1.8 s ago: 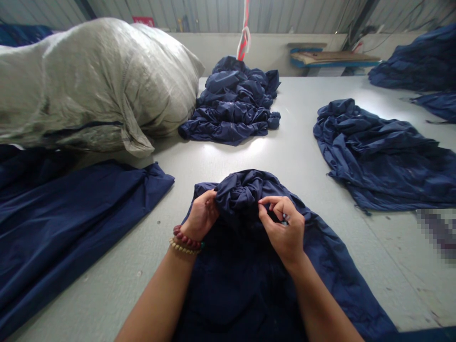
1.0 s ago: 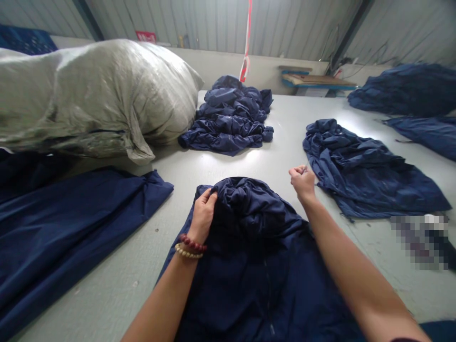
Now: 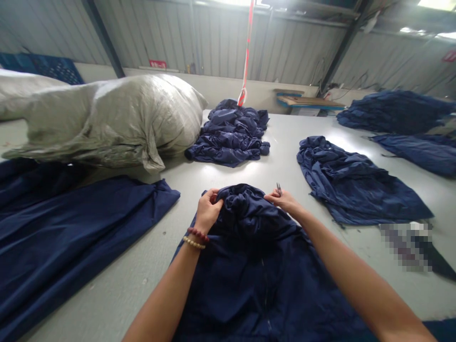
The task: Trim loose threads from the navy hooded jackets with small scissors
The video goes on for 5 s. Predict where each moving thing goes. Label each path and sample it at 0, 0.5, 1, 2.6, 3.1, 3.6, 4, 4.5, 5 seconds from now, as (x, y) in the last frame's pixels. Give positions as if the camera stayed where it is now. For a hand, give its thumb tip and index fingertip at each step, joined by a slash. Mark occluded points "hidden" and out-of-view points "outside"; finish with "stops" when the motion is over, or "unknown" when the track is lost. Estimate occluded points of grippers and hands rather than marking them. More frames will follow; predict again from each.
navy hooded jacket: (258, 266) (255, 261) (253, 270) (252, 253) (257, 256) (255, 246) (257, 258) (258, 256) (253, 256)
small thread scissors: (279, 191) hidden hidden (275, 163) (294, 212) (290, 209) (273, 293) (272, 268) (263, 276)
left hand: (225, 198)/(224, 194) (204, 180)/(209, 173) (206, 235)/(211, 238) (229, 171)/(225, 163) (247, 253)/(242, 215) (255, 241)/(249, 220) (234, 276)/(236, 259) (233, 278)/(232, 265) (226, 267)/(231, 264)
right hand: (264, 196)/(278, 197) (294, 177)/(303, 181) (287, 231)/(287, 236) (263, 160)/(272, 166) (282, 213)/(290, 216) (278, 211)/(279, 208) (245, 296)/(250, 272) (253, 267)/(254, 267) (254, 271)/(257, 273)

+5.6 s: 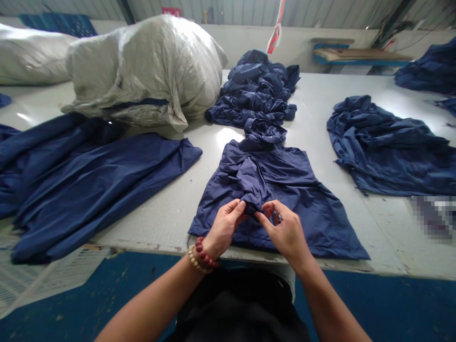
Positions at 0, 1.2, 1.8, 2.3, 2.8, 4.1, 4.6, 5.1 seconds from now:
navy hooded jacket: (271, 193) (270, 191) (271, 192) (270, 191) (271, 193) (269, 184) (271, 187) (273, 187)
small thread scissors: (276, 216) hidden (279, 207) (288, 216) (263, 208) (332, 184) (338, 197) (337, 220)
left hand: (247, 203)/(251, 207) (229, 197)/(251, 208) (223, 197)/(240, 192) (239, 206)/(242, 206) (224, 211)/(236, 204) (261, 197)/(268, 181) (301, 232)/(294, 224) (288, 217)/(290, 212)
right hand: (257, 214)/(261, 213) (276, 198)/(276, 211) (279, 199)/(285, 203) (282, 205)/(282, 210) (247, 210)/(258, 217) (320, 179)/(315, 185) (334, 186)/(321, 176) (311, 215)/(319, 212)

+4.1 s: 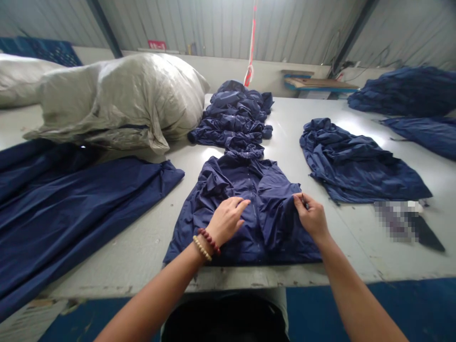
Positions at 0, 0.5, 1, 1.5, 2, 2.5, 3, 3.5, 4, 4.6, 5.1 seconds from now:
small thread scissors: (304, 201) (310, 213) (310, 238) (287, 231) (283, 224) (285, 230) (286, 232) (286, 234) (284, 240) (289, 242) (300, 236)
left hand: (243, 218)/(248, 202) (283, 252)/(276, 243) (267, 238)/(270, 233) (258, 235)/(260, 231) (245, 218)/(244, 217) (243, 215)/(246, 225) (233, 212)/(257, 221) (227, 217)/(244, 214) (226, 219)/(235, 222) (233, 233)/(233, 239) (244, 240)/(242, 235)
right hand: (293, 197)/(291, 202) (305, 205)/(294, 194) (287, 235)/(295, 230) (274, 229)/(271, 224) (268, 229)/(266, 223) (277, 229)/(278, 225) (284, 220)/(280, 228) (290, 220)/(285, 224) (280, 229)/(276, 233) (287, 230)/(281, 233) (282, 236)/(287, 231)

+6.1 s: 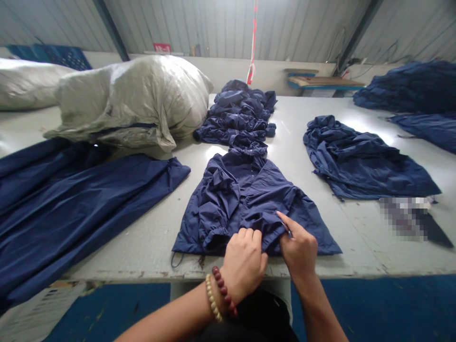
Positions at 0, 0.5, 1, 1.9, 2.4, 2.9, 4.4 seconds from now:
small thread scissors: (287, 229) hidden hidden (299, 195) (266, 164) (259, 166) (245, 172)
left hand: (263, 252)/(262, 246) (243, 231)/(241, 209) (239, 229)/(236, 210) (249, 179)/(247, 174) (240, 176)/(241, 177) (237, 165)/(237, 167) (233, 167)/(232, 169)
right hand: (286, 230)/(278, 214) (345, 206)/(355, 215) unknown

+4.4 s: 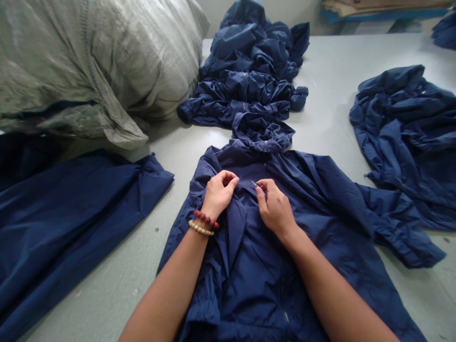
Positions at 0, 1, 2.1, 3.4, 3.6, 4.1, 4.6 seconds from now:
small thread scissors: (259, 189) (249, 191) (245, 192) (246, 191) (250, 189) stops
left hand: (239, 178)/(238, 180) (238, 175)/(236, 176) (239, 174)/(236, 176) (242, 173)/(237, 174) (240, 172)/(235, 173) (225, 184)/(226, 185) (235, 189)/(238, 189)
right hand: (259, 189)/(257, 184) (245, 191)/(246, 187) (242, 193)/(241, 187) (243, 191)/(240, 188) (247, 188)/(244, 185) (250, 185)/(247, 185) (250, 185)/(247, 185)

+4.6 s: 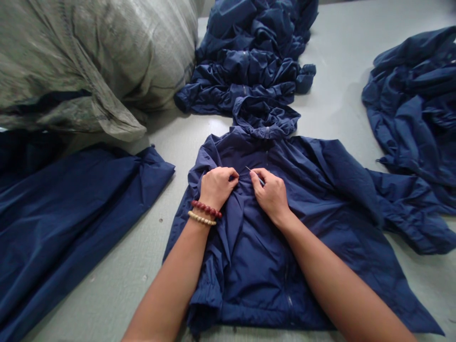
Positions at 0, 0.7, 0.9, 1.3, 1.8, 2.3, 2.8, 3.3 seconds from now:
small thread scissors: (254, 175) (256, 173) (257, 174) (279, 176) outside outside outside outside
left hand: (237, 178)/(239, 178) (235, 167)/(231, 168) (239, 165)/(230, 165) (267, 179)/(250, 173) outside outside outside outside
right hand: (252, 173)/(249, 174) (254, 173)/(250, 174) (254, 172)/(250, 173) (266, 176)/(259, 173) outside outside outside outside

